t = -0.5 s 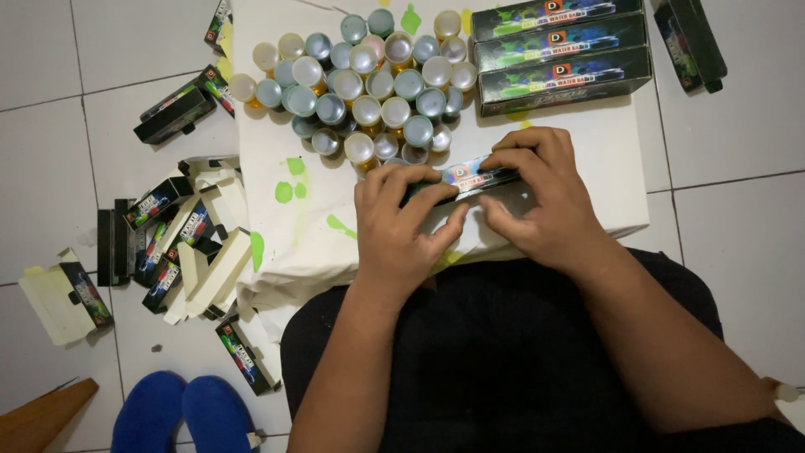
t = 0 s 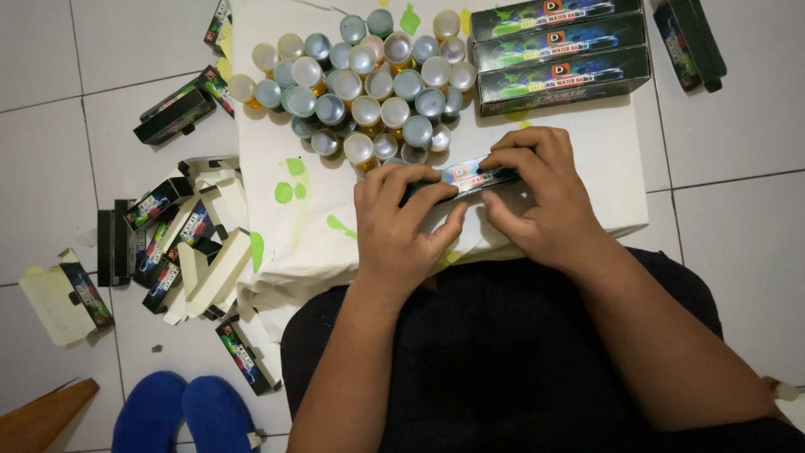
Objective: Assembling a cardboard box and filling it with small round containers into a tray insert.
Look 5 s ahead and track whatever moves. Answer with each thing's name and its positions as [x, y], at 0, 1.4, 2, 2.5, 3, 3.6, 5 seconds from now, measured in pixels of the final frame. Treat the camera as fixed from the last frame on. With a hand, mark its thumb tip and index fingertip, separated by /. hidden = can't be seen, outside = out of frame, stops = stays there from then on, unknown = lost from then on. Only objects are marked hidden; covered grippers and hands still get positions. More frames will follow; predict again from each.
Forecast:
left hand: [467, 198]/[454, 190] [457, 195]/[454, 191] [452, 197]/[455, 192] [430, 202]/[456, 184] [416, 205]/[457, 183] [409, 198]/[456, 191] [464, 196]/[457, 182]
right hand: [485, 192]/[484, 164] [493, 188]/[484, 166] [488, 191]/[482, 166] [523, 187]/[494, 165] [534, 186]/[496, 163] [536, 186]/[499, 163] [474, 195]/[486, 169]

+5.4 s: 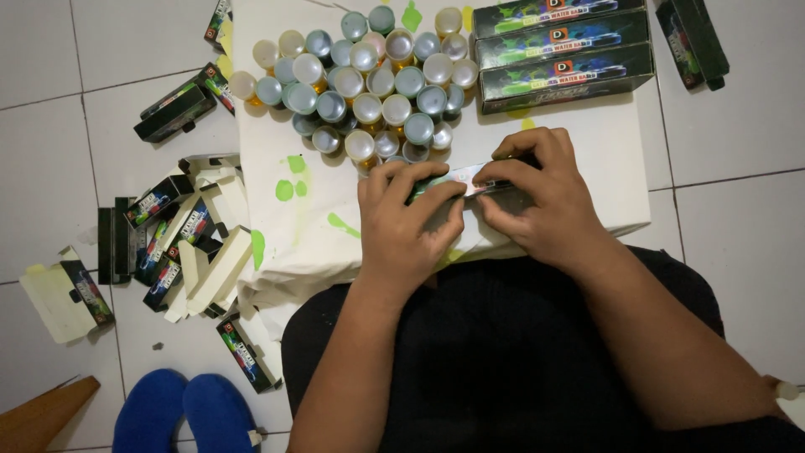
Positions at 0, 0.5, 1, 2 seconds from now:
left hand: [463, 193]/[465, 186] [461, 194]/[464, 194] [440, 203]/[465, 193] [461, 202]/[463, 193]
right hand: [480, 190]/[481, 178] [480, 192]/[480, 184] [509, 187]/[488, 178] [517, 195]/[498, 156]

